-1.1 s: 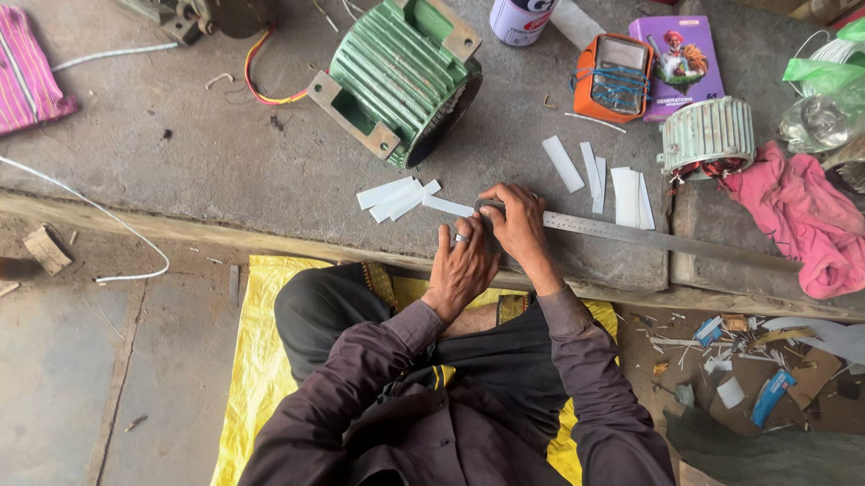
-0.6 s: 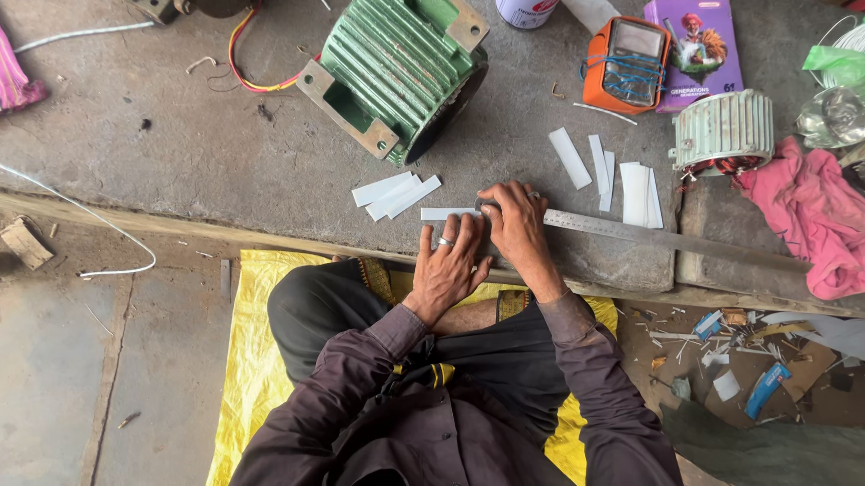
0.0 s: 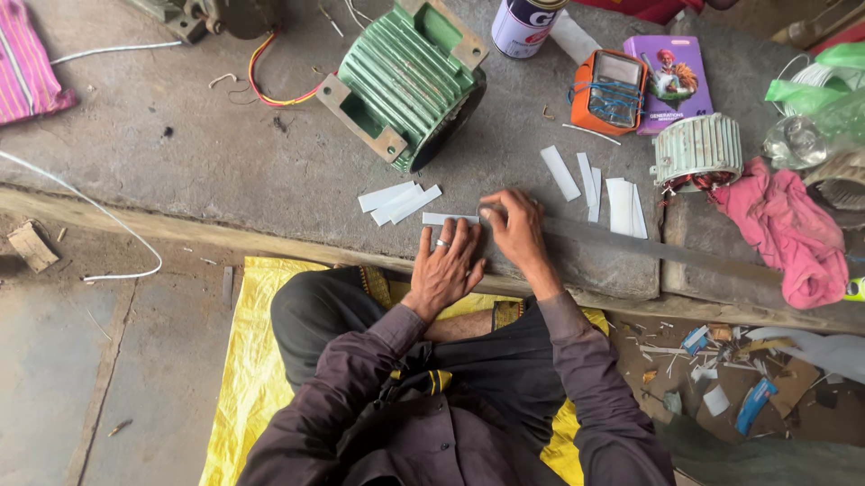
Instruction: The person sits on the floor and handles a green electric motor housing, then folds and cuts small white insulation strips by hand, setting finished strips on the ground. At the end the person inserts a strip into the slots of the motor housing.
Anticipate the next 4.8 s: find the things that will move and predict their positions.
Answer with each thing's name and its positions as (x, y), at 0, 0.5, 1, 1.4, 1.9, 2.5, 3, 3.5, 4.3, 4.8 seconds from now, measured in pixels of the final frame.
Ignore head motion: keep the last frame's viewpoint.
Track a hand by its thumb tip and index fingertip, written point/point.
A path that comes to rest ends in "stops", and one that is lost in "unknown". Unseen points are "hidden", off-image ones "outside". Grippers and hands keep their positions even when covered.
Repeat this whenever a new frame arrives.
white insulation strip: (451, 219) (450, 220) (452, 218) (452, 217) (452, 215) (455, 210) (461, 270) (470, 304) (481, 335) (466, 295)
left hand: (483, 263)/(475, 223) (470, 263)/(463, 224) (472, 264)/(466, 223) (472, 263)/(467, 222) (474, 259)/(467, 218) (479, 250)/(468, 208) (438, 271)/(448, 250) (452, 297)/(463, 279) (464, 315)/(469, 304) (462, 301)/(465, 286)
right hand: (483, 210)/(485, 202) (481, 221)/(481, 216) (483, 222)/(482, 216) (481, 222)/(483, 216) (481, 215)/(483, 210) (475, 209)/(481, 198) (487, 293)/(479, 291) (483, 337)/(491, 289) (464, 367)/(468, 303) (468, 308)/(479, 291)

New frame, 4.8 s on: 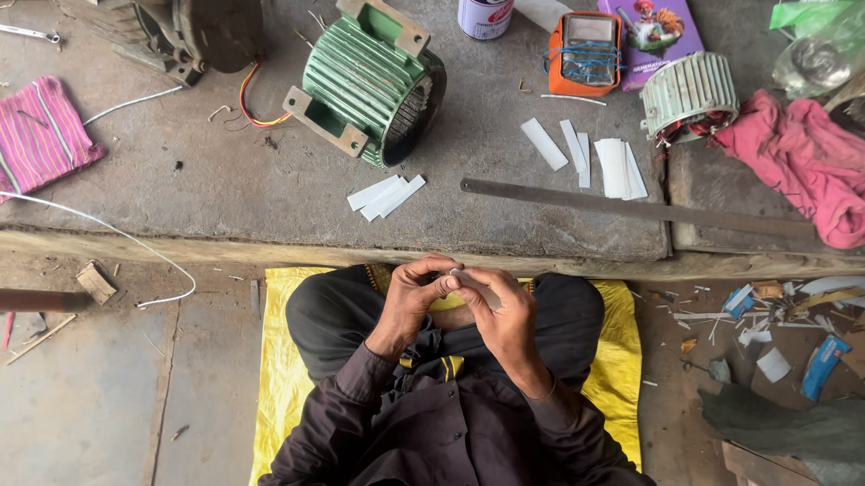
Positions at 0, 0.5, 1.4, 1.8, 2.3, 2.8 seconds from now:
left hand: (455, 283)/(458, 268) (448, 286)/(452, 265) (439, 270)/(442, 260) (436, 274)/(437, 266) (438, 275)/(439, 266) (418, 263)/(418, 252)
right hand: (458, 288)/(467, 270) (460, 282)/(465, 267) (451, 267)/(456, 256) (448, 270)/(451, 261) (449, 276)/(454, 263) (425, 265)/(431, 253)

